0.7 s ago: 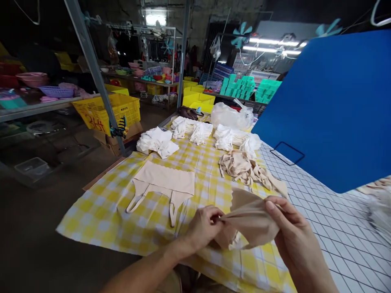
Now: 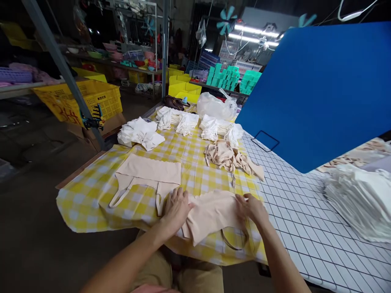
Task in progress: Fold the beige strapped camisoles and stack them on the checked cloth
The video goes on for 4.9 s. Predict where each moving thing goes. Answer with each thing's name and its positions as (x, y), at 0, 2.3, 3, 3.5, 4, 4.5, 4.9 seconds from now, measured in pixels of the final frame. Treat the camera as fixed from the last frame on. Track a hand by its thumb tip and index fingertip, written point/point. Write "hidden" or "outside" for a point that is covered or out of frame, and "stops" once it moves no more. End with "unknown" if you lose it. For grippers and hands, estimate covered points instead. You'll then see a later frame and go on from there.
beige strapped camisole: (212, 213) (286, 248) (218, 200) (224, 201) (216, 197) stops
left hand: (191, 204)/(188, 196) (204, 184)/(199, 180) (197, 179)/(199, 168) (208, 201)/(208, 186) (247, 237)/(251, 224) (251, 251)/(250, 223) (253, 253)/(249, 224)

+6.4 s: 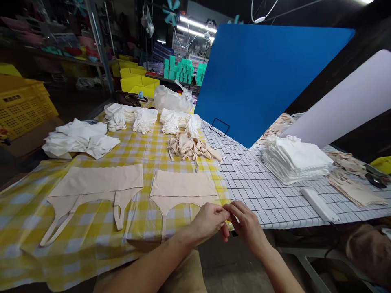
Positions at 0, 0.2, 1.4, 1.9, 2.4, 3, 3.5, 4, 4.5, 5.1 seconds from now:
beige strapped camisole: (184, 189) (184, 188) (179, 184) (178, 184) (183, 185) (183, 189) (181, 191) (178, 192) stops
left hand: (234, 212)/(233, 225) (217, 205)/(217, 214) (198, 190)/(197, 192) (197, 191)/(196, 192) (191, 196)/(198, 195) (159, 209)/(167, 199) (166, 226)/(171, 209) (166, 225)/(171, 209) (167, 218)/(173, 213) (168, 211)/(165, 220)
right hand: (228, 211)/(221, 211) (223, 207)/(219, 210) (205, 190)/(199, 192) (201, 189)/(195, 192) (215, 201)/(209, 198) (164, 257)/(167, 244) (167, 277)/outside (186, 281)/(179, 262) (175, 221)/(178, 234) (171, 220)/(171, 214)

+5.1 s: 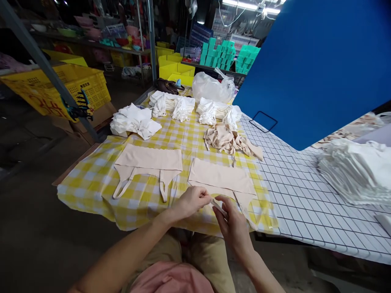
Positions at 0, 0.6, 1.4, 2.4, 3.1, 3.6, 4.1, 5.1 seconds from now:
beige strapped camisole: (221, 181) (224, 176) (226, 177) (226, 175) (224, 177) (225, 177) (253, 151) (235, 206)
left hand: (211, 198)/(208, 205) (209, 184)/(210, 184) (210, 178)/(209, 180) (203, 179)/(209, 183) (195, 163)/(195, 158) (197, 167)/(197, 165) (208, 143)/(208, 144) (180, 187)/(185, 191)
right hand: (215, 207)/(213, 201) (219, 185)/(218, 188) (215, 178)/(215, 182) (224, 199)/(222, 195) (245, 196)/(241, 189) (244, 175)/(247, 177) unknown

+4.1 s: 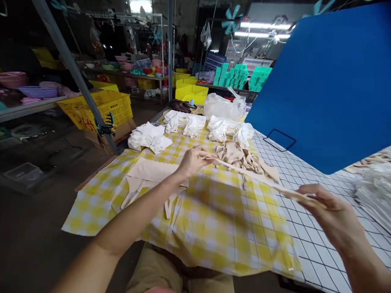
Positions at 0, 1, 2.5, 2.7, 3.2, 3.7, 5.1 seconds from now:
beige strapped camisole: (250, 175) (232, 234) (155, 170) (159, 171) (158, 175) stops
beige strapped camisole: hidden hidden hidden hidden (233, 155) (214, 191) (235, 194)
left hand: (212, 162)/(213, 163) (182, 205)/(186, 209) (149, 170)/(152, 161) (148, 169)/(147, 160) (164, 177)/(165, 164) (204, 210)/(211, 210) (195, 188)/(199, 193)

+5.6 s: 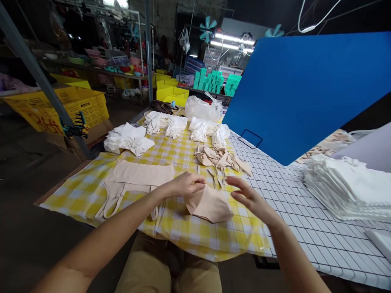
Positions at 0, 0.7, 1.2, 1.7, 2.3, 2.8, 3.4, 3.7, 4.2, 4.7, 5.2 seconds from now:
beige strapped camisole: (209, 203) (249, 202) (270, 200) (267, 272) (208, 212) (209, 212) (208, 196) stops
left hand: (204, 185)/(204, 191) (207, 176)/(199, 178) (203, 158)/(185, 158) (186, 198)/(175, 194) (181, 188)/(187, 182) (180, 189)/(186, 176) (182, 179)/(188, 170) (209, 204)/(213, 191) (227, 226)/(231, 212) unknown
right hand: (230, 191)/(224, 178) (306, 186)/(301, 195) (353, 193)/(339, 192) unknown

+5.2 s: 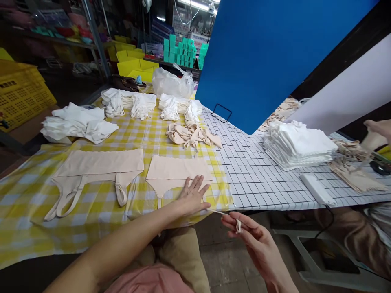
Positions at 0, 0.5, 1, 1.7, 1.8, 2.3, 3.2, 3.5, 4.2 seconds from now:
left hand: (211, 205)/(209, 185) (221, 199)/(223, 203) (205, 197)/(202, 205) (192, 178)/(193, 180) (192, 176)/(192, 180) (193, 174)/(193, 178) (185, 183)/(192, 179) (161, 189)/(169, 178) (162, 199)/(169, 185)
right hand: (237, 226)/(229, 214) (220, 202)/(219, 214) (207, 201)/(209, 191) (202, 176)/(202, 180) (201, 176)/(201, 180) (200, 174)/(199, 177) (213, 215)/(213, 209) (164, 230)/(164, 223) unknown

